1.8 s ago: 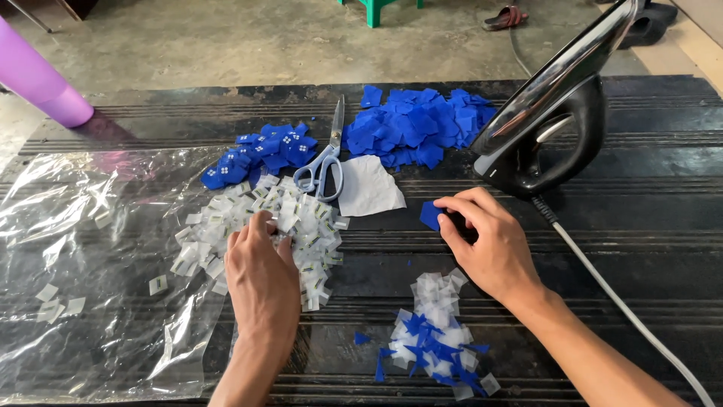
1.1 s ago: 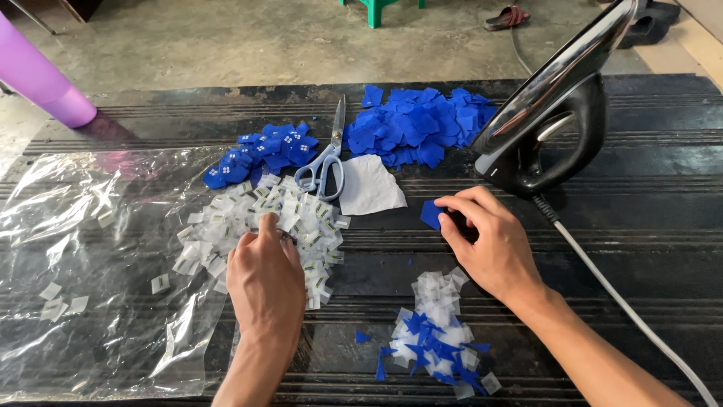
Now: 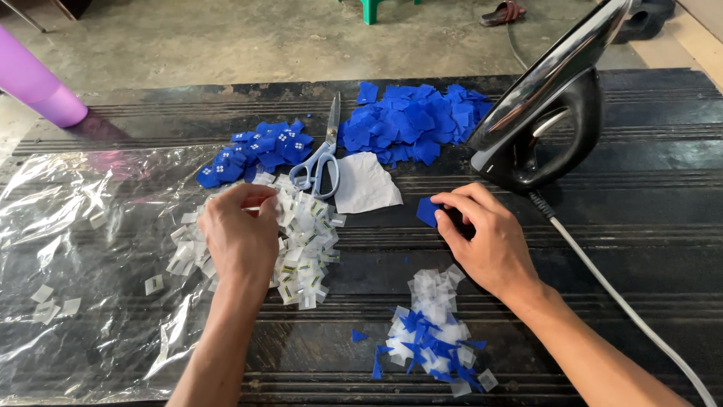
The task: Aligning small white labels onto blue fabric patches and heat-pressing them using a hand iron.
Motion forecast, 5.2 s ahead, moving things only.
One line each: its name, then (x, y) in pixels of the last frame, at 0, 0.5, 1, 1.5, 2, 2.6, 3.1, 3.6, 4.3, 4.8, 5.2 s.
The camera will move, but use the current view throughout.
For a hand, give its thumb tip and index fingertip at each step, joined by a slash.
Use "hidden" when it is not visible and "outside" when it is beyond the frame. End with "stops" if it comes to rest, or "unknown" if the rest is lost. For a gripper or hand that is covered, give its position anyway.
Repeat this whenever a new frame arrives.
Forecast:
small translucent white label: (272, 200) (277, 187) (420, 200) (431, 207) (430, 210) (429, 207) stops
left hand: (273, 207)/(276, 195) (280, 190)/(284, 183) (417, 201)/(417, 194) (421, 210)/(425, 187) (422, 210)/(415, 178) (422, 207)/(406, 169) (427, 221)/(426, 222) stops
right hand: (437, 213)/(434, 203) (435, 214)/(434, 203) (448, 201)/(437, 191) (437, 209)/(433, 197) (435, 213)/(430, 209) (435, 214)/(429, 208) (432, 205)/(427, 199) stops

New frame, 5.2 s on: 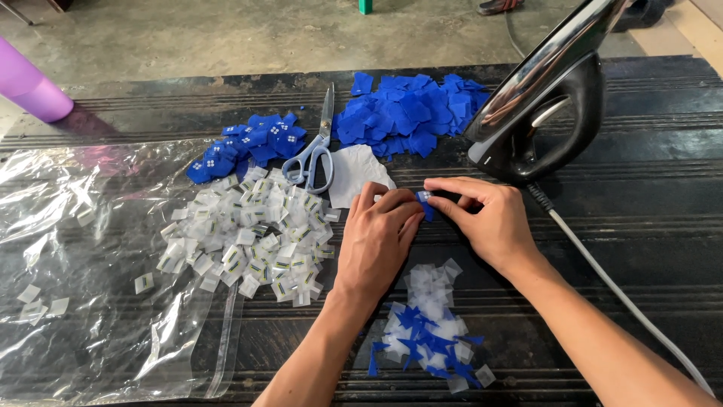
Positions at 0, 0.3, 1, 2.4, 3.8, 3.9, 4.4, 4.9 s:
black and chrome iron: (543, 96) (543, 96) (543, 96) (543, 96) (543, 96) (548, 95) (546, 114) (545, 212)
white pressing sheet: (357, 171) (357, 171) (362, 167) (434, 208) (439, 208) stops
left hand: (420, 215)/(422, 213) (421, 215)/(423, 213) (371, 206)/(379, 186) (437, 223)/(413, 191) (425, 217)/(413, 194) stops
right hand: (431, 199)/(425, 183) (431, 199)/(426, 181) (454, 186)/(444, 168) (462, 179)/(463, 170) (588, 120)/(599, 133) (586, 118)/(577, 136) (574, 80)/(591, 103) (498, 169)/(550, 178)

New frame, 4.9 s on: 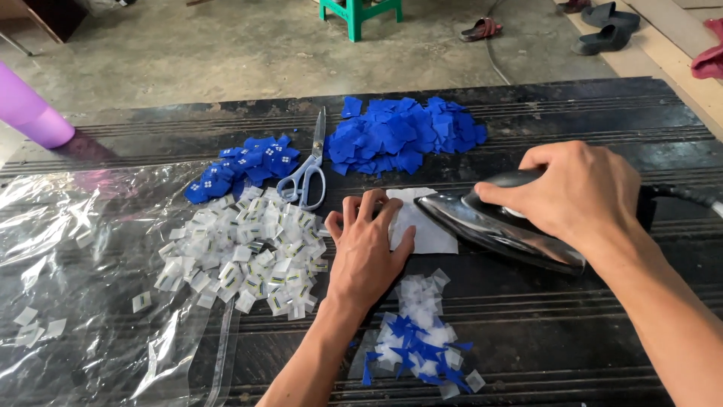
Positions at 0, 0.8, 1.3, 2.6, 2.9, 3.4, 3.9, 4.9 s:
black and chrome iron: (520, 220) (513, 226) (515, 223) (520, 115) stops
white pressing sheet: (420, 223) (415, 223) (419, 223) (424, 219) (423, 218) (423, 215) (421, 214) (402, 188)
left hand: (412, 230)/(400, 207) (413, 230)/(401, 209) (412, 231)/(400, 207) (413, 229)/(402, 209) (413, 228)/(399, 204) (409, 249)/(414, 226) (408, 257)/(410, 230) (390, 208)/(393, 203)
right hand: (475, 182)/(523, 190) (466, 193)/(515, 205) (469, 188)/(518, 203) (565, 108)/(552, 130) (567, 112)/(553, 134) (538, 160)/(545, 165) (469, 197)/(470, 191) (426, 214)/(413, 210)

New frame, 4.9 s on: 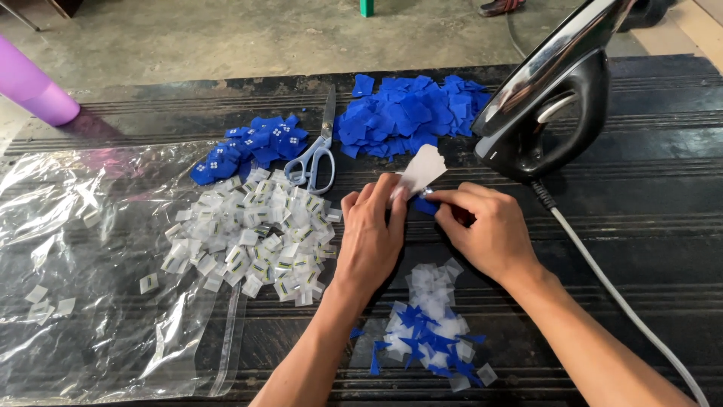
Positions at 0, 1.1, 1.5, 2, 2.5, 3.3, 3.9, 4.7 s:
white pressing sheet: (420, 173) (364, 174) (353, 169) stops
small translucent white label: (426, 192) (427, 191) (428, 191) (427, 191) (426, 194) (429, 194) (437, 192) (433, 276)
left hand: (404, 194)/(407, 188) (378, 190)/(359, 181) (389, 192)/(372, 170) (422, 213)/(417, 194) (422, 209)/(417, 181) (422, 202)/(420, 201) (411, 194)/(412, 196) (409, 193)/(408, 195)
right hand: (442, 201)/(428, 197) (444, 203)/(429, 199) (440, 200)/(428, 195) (426, 205)/(429, 183) (429, 205)/(433, 188) (430, 202)/(430, 180) (437, 190)/(437, 187) (440, 282)/(434, 274)

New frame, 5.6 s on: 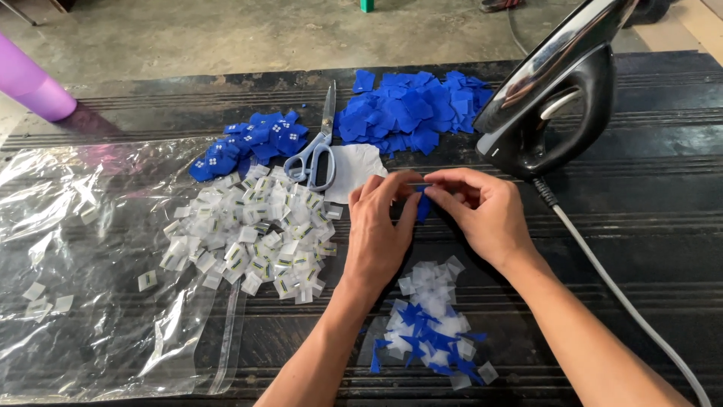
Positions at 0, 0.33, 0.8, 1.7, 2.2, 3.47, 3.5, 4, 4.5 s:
blue fabric patch: (423, 201) (353, 157) hidden hidden hidden hidden hidden hidden hidden
blue fabric patch: hidden hidden hidden (423, 142) (426, 143) (426, 205) stops
left hand: (419, 196)/(421, 179) (345, 151)/(345, 149) (277, 128)/(270, 116) (394, 189)/(402, 183) (393, 191)/(402, 183) (421, 204)/(413, 197) (421, 206)/(412, 198) (408, 190)/(406, 192) (397, 176)/(400, 183)
right hand: (426, 191)/(425, 176) (437, 180)/(431, 174) (441, 185)/(431, 181) (422, 159)/(429, 147) (434, 154)/(433, 154) (421, 214)/(422, 192) (421, 213)/(421, 191) (422, 213)/(426, 188) (427, 208)/(426, 188)

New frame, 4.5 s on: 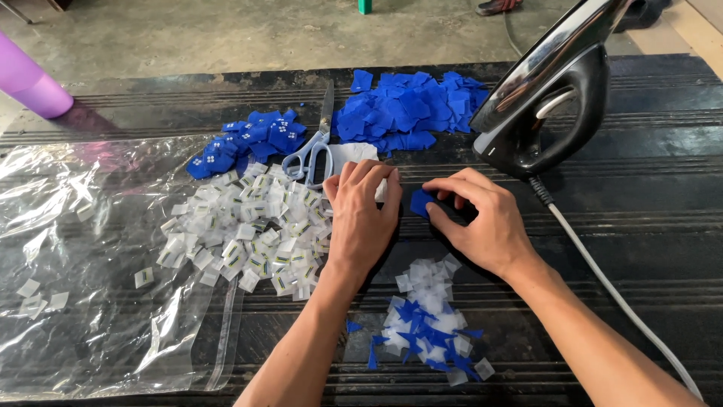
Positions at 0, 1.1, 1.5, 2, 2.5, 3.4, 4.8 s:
left hand: (396, 173)/(399, 181) (335, 255)/(335, 205) (296, 291)/(308, 225) (288, 222)/(297, 204) (281, 225)/(283, 206) (288, 217)/(292, 208) (288, 234)/(289, 214)
right hand: (426, 206)/(425, 187) (430, 207)/(428, 192) (430, 208)/(427, 193) (431, 207)/(426, 192) (430, 206)/(427, 194) (430, 206)/(427, 193) (331, 217)/(326, 202)

